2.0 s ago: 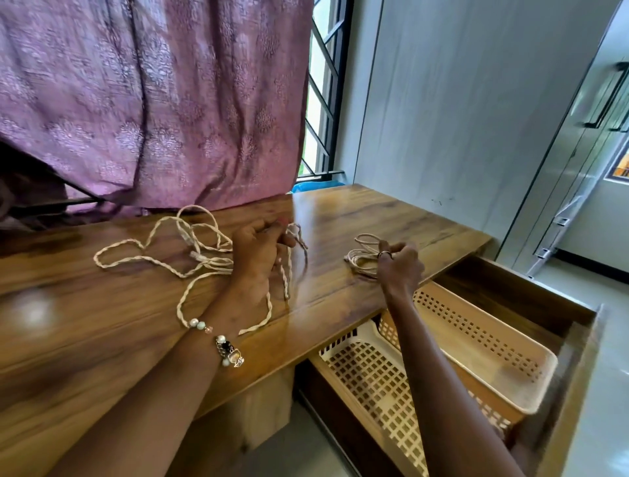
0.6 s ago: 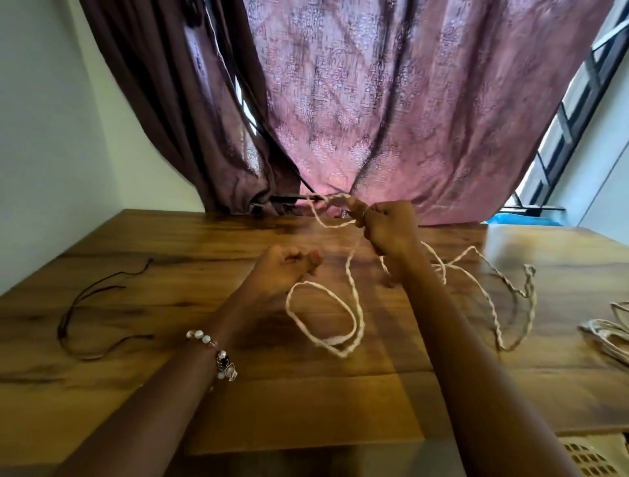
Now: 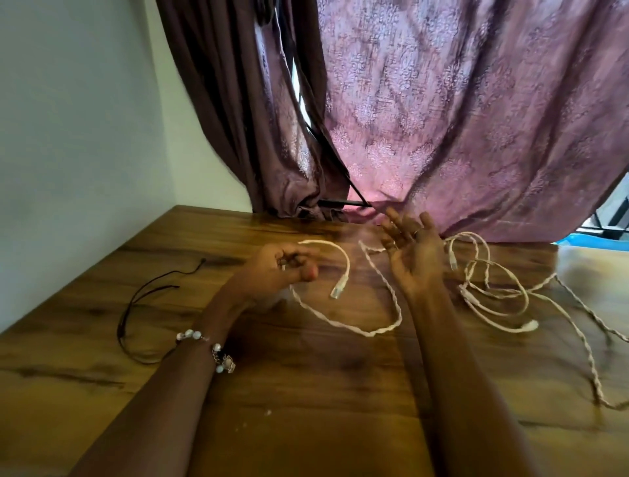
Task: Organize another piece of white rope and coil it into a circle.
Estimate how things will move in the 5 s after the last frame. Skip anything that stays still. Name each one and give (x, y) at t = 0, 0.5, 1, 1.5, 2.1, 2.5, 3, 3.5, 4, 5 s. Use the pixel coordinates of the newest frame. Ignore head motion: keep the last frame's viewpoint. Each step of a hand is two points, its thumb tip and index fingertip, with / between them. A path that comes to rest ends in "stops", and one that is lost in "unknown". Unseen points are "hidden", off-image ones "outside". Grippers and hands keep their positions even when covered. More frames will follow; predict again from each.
twisted white rope: (385, 295) (368, 245) (364, 252) (354, 243) (351, 250) (368, 236) (339, 237) (355, 222) (325, 256) (335, 272)
left hand: (318, 274)/(319, 253) (289, 248)/(300, 232) (253, 205)/(277, 224) (227, 200)/(229, 185) (236, 203)/(242, 189) (308, 260)/(307, 276) (323, 279)/(301, 293) (289, 239)/(294, 257) (271, 219)/(267, 244) (265, 211)/(279, 231)
right hand: (399, 219)/(405, 207) (319, 280)/(314, 285) (376, 225)/(373, 229) (335, 272)/(324, 222) (313, 286)/(311, 276) (318, 269)/(312, 262) (360, 242)/(345, 216) (395, 207)/(383, 214) (342, 265)/(347, 257) (387, 249)/(383, 247)

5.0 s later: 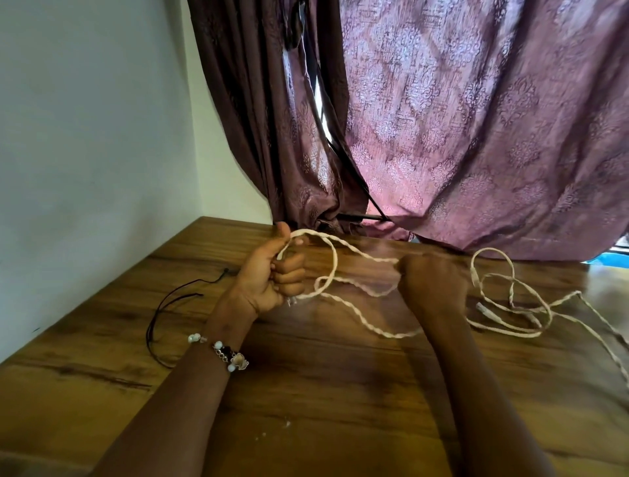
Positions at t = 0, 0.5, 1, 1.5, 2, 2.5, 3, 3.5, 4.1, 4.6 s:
twisted white rope: (354, 285) (326, 307) (326, 340) (407, 333) (377, 345) (365, 341) (370, 306) (324, 266) (323, 280) (341, 301)
left hand: (287, 224)/(300, 244) (260, 217)/(278, 216) (327, 259)/(333, 248) (342, 253)/(330, 276) (340, 259)/(331, 280) (336, 261)/(339, 277) (289, 234)/(291, 252) (249, 224)/(259, 242) (327, 252)/(337, 261) (338, 264)/(342, 281)
right hand: (406, 264)/(402, 262) (378, 269)/(364, 263) (354, 281)/(342, 267) (372, 286)/(381, 268) (365, 283)/(346, 264) (339, 291)/(329, 274) (370, 313)/(354, 306) (365, 269)/(358, 262) (333, 290)/(321, 279) (345, 275)/(343, 243)

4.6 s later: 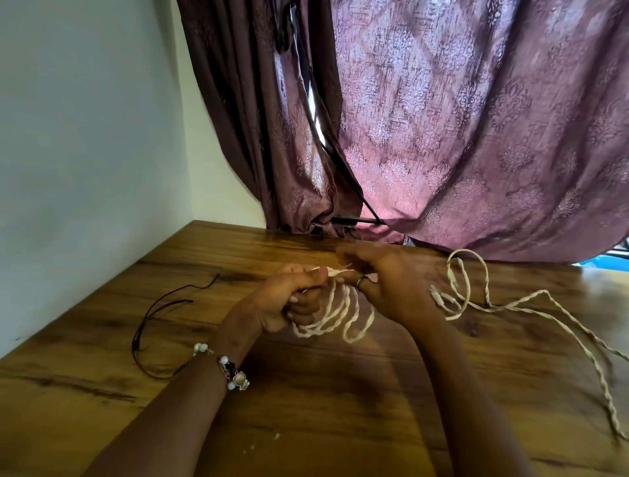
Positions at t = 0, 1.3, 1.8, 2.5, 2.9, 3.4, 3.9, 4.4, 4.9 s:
twisted white rope: (332, 307) (330, 299) (312, 270) (285, 253) (298, 271) (337, 304) (314, 273) (294, 256) (286, 253)
left hand: (330, 269)/(334, 286) (318, 256)/(315, 277) (281, 234)/(284, 247) (247, 225)/(254, 231) (291, 235)/(312, 254) (338, 265)/(344, 294) (293, 237)/(305, 254) (268, 225)/(276, 237) (250, 216)/(266, 229)
right hand: (337, 280)/(335, 248) (345, 281)/(348, 250) (363, 256)/(354, 256) (348, 287)/(347, 260) (315, 308)/(322, 307) (351, 268)/(358, 256) (359, 268)/(367, 268) (387, 240)/(394, 225) (350, 286)/(341, 281)

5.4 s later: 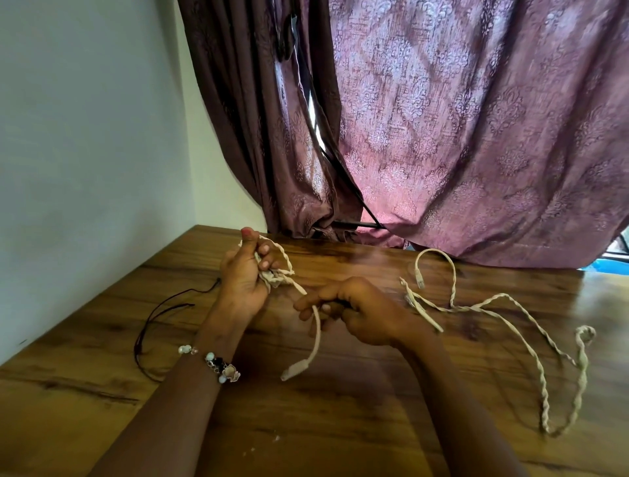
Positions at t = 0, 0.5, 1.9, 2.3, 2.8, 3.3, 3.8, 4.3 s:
twisted white rope: (280, 275) (297, 266) (309, 269) (317, 292) (326, 309) (317, 309) (313, 314) (316, 316)
left hand: (252, 225)/(260, 244) (281, 233)/(293, 240) (305, 242)/(316, 257) (309, 246)/(314, 278) (326, 257)/(331, 287) (314, 252)/(318, 275) (314, 251)/(313, 281) (308, 244)/(325, 268)
right hand: (330, 306)/(300, 303) (312, 275)/(313, 267) (302, 310)/(307, 300) (322, 271)/(338, 229) (352, 262)/(340, 278) (324, 293)/(319, 270) (313, 300)/(317, 255) (331, 285)/(324, 271)

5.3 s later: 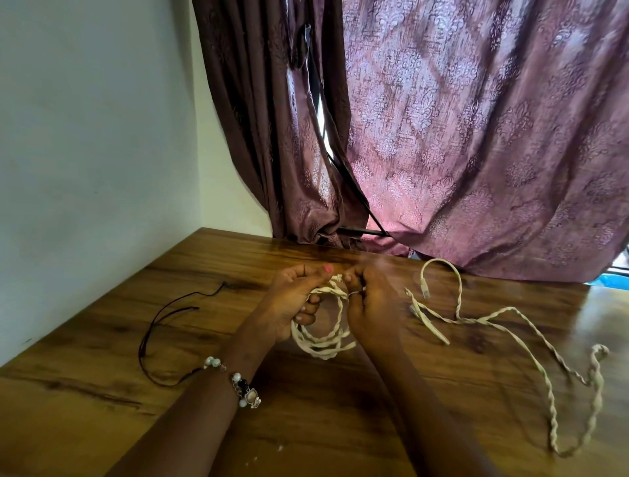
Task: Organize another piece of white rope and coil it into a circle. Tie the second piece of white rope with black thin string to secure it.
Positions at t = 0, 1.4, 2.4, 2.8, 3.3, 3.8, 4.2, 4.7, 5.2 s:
twisted white rope: (322, 319) (317, 331) (314, 321) (316, 322) (339, 307) (352, 298) (343, 305) stops
thin black string: (167, 305) (167, 305) (221, 275) (207, 250) (303, 368) (356, 373) (350, 352) (343, 354) (342, 354)
left hand: (332, 269)/(325, 282) (303, 274)/(298, 272) (233, 277)/(230, 275) (230, 185)/(225, 180) (341, 277)/(340, 275) (353, 293)/(335, 286) (335, 287)/(324, 285) (332, 282)/(320, 278) (334, 283)/(323, 278)
right hand: (352, 278)/(347, 277) (313, 273)/(318, 304) (326, 280)/(328, 302) (331, 279)/(331, 303) (363, 268)/(354, 289) (379, 257)/(368, 289) (350, 266)/(343, 293) (352, 263)/(345, 288) (354, 269)/(352, 274)

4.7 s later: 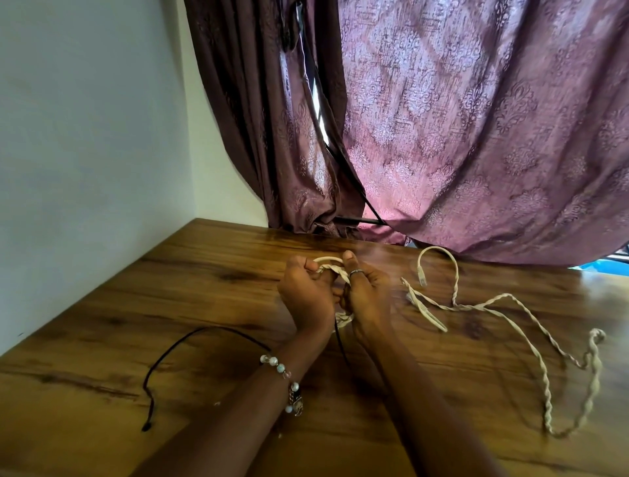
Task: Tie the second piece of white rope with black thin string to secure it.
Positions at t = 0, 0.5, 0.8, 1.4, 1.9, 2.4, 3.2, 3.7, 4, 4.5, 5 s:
twisted white rope: (337, 288) (339, 290) (338, 291) (340, 299) (340, 305) (336, 308) (340, 309) (340, 308) (344, 317) (355, 322) (351, 334)
thin black string: (340, 342) (339, 342) (339, 342) (341, 341) (330, 258) (316, 266) (331, 299) (329, 300) (328, 307) (331, 303) (307, 263)
left hand: (329, 271)/(316, 267) (331, 272)/(320, 267) (329, 275)/(319, 269) (338, 277)/(325, 270) (333, 273)/(340, 265) (285, 227)/(292, 225) (335, 267)/(333, 277) (338, 263)/(335, 271) (342, 264)/(342, 273) (352, 268)/(357, 263) (257, 228)/(267, 235)
right hand: (349, 251)/(341, 277) (351, 258)/(349, 262) (347, 256)/(336, 268) (350, 259)/(341, 277) (360, 264)/(354, 262) (346, 268)/(351, 258) (350, 269)/(348, 258) (351, 270)/(347, 260) (348, 271)/(344, 266) (351, 271)/(346, 273) (340, 289)/(332, 289)

